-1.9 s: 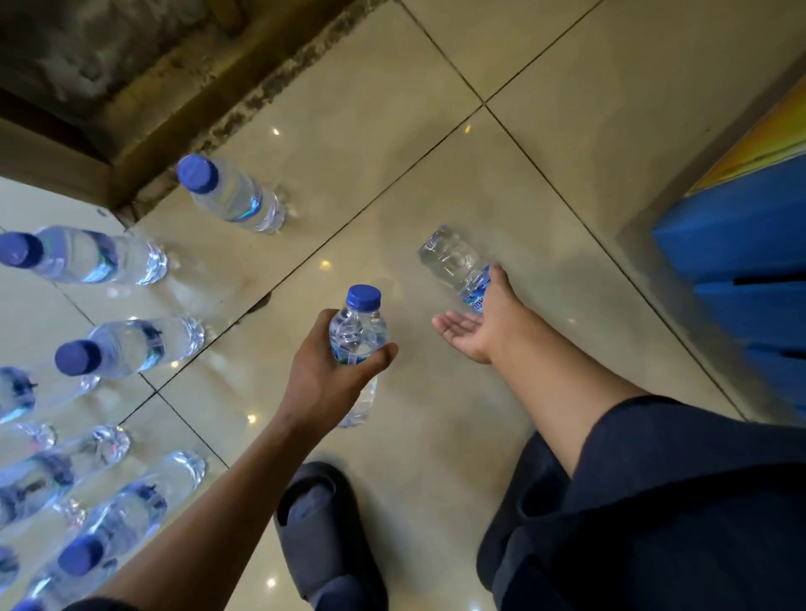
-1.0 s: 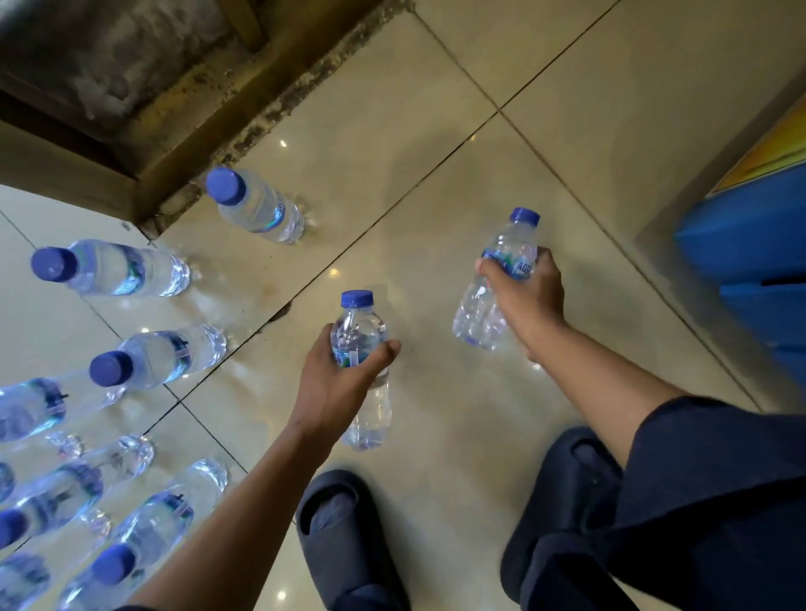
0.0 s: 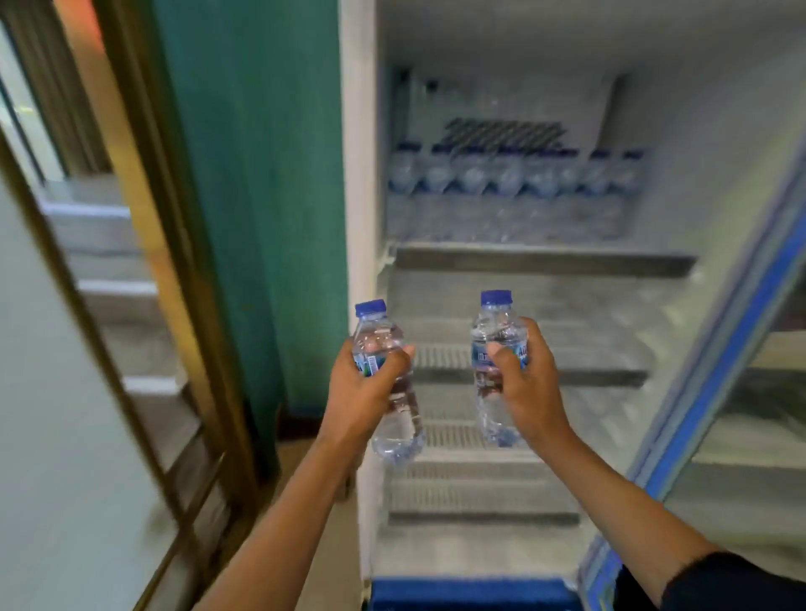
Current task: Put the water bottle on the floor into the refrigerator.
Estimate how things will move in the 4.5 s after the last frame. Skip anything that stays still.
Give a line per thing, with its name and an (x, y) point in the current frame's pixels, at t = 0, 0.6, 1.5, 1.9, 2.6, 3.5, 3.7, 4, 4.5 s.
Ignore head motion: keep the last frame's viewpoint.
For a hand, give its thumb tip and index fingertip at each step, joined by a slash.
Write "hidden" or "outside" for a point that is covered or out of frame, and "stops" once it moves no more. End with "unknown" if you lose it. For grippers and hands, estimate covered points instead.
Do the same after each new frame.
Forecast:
clear water bottle with blue cap: (385, 380) (589, 182) (574, 202) (566, 209) (566, 205) stops
clear water bottle with blue cap: (500, 368) (676, 190) (633, 210) (633, 211) (597, 207) (592, 207) (592, 206) stops
left hand: (410, 353)/(395, 351) (624, 160)/(582, 140) (605, 184)/(571, 167) (600, 191)/(558, 155) (576, 198)/(578, 159) (574, 199)/(578, 152) (573, 198)/(581, 148) (580, 196)/(581, 132) (465, 325)/(425, 274)
right hand: (488, 345)/(491, 323) (671, 174)/(695, 147) (627, 197)/(645, 178) (625, 199)/(646, 176) (586, 212)/(611, 180) (581, 218)/(603, 196) (582, 218)/(602, 194) (592, 204)/(624, 174) (470, 317)/(467, 266)

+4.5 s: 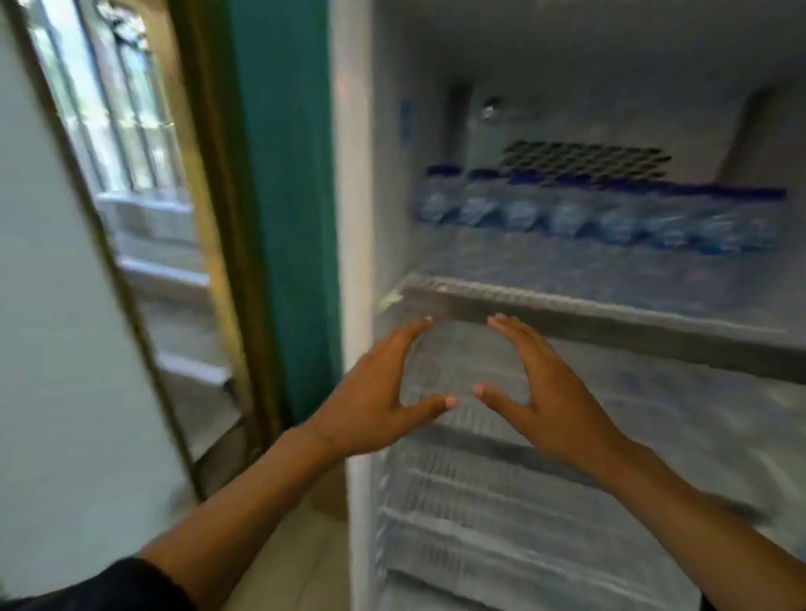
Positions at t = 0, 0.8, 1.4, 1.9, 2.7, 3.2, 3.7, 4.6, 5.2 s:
clear water bottle with blue cap: hidden outside outside outside (226, 495) (569, 245) (544, 224) (527, 238) (527, 238)
clear water bottle with blue cap: hidden outside outside outside (322, 521) outside outside (788, 255) (805, 251)
left hand: (458, 399)/(430, 319) outside outside outside (209, 465)/(240, 455) (604, 212)/(580, 201) (593, 202)/(554, 182) (566, 221)/(523, 197) (566, 218)/(527, 187)
right hand: (474, 387)/(489, 316) outside outside outside (317, 510)/(350, 475) outside (770, 250)/outside (739, 279)/(794, 250) (686, 273)/(741, 227)

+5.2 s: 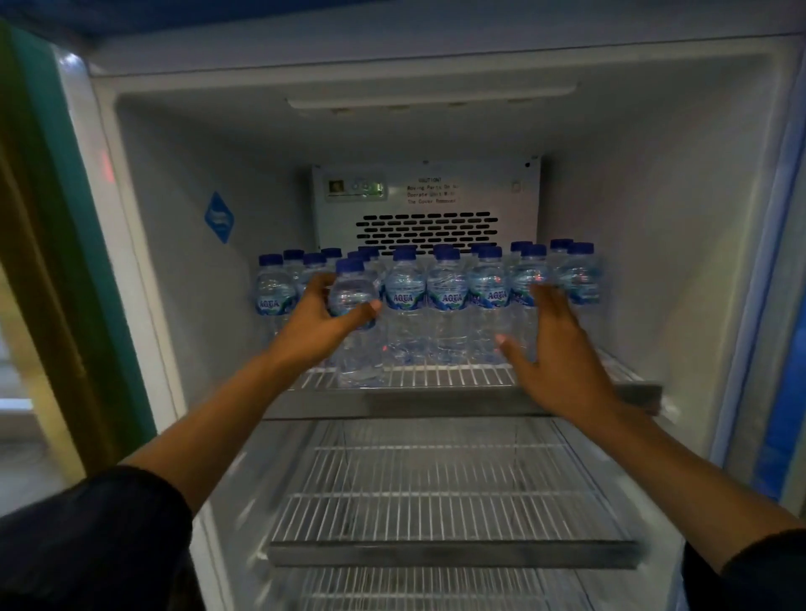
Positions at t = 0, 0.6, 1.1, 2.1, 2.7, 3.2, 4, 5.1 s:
clear water bottle with blue cap: (356, 322) (295, 314) (280, 322) (257, 326) (241, 320) stops
left hand: (377, 302)/(346, 273) (309, 295)/(299, 267) (283, 307)/(295, 273) (263, 310)/(280, 282) (272, 373)/(290, 301) outside unknown
right hand: (496, 335)/(531, 285) (357, 397)/(374, 347) (359, 396)/(380, 358) (359, 397)/(380, 360) (327, 421)/(334, 362) outside unknown

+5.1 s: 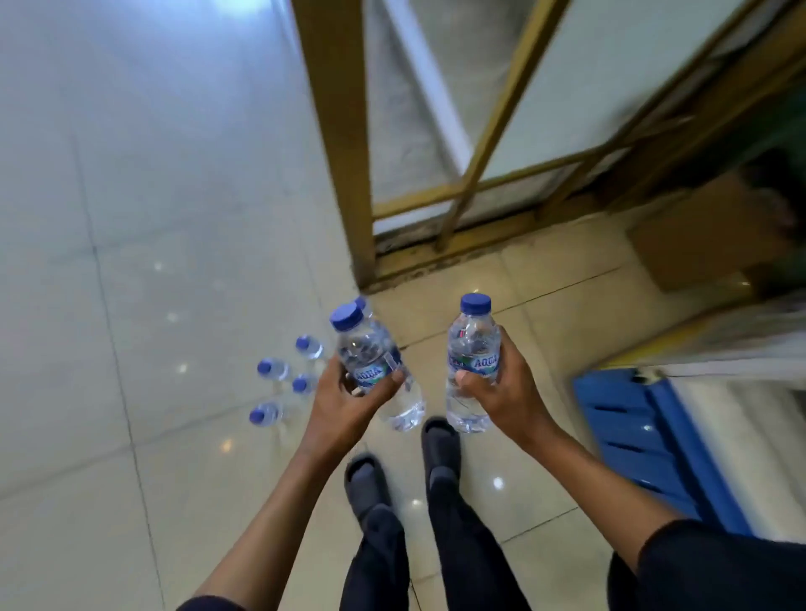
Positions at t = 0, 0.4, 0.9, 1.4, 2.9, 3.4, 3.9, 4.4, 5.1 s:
clear water bottle with blue cap: (377, 365) outside hidden hidden hidden hidden hidden hidden hidden

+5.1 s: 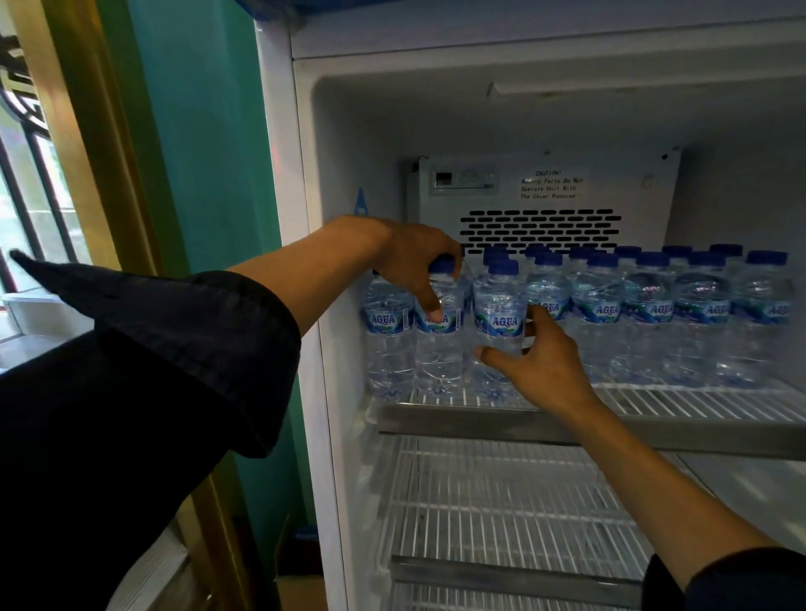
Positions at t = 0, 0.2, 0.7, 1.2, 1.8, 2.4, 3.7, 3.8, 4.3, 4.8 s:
left hand: (442, 317)/(454, 276) (452, 316)/(457, 275) (445, 315)/(452, 271) (446, 304)/(440, 262) (444, 307)/(450, 262) (440, 312)/(448, 245) unknown
right hand: (474, 347)/(505, 305) (475, 345)/(502, 306) (473, 345)/(506, 301) (472, 346)/(503, 304) (471, 347)/(505, 307) (475, 344)/(520, 297) unknown

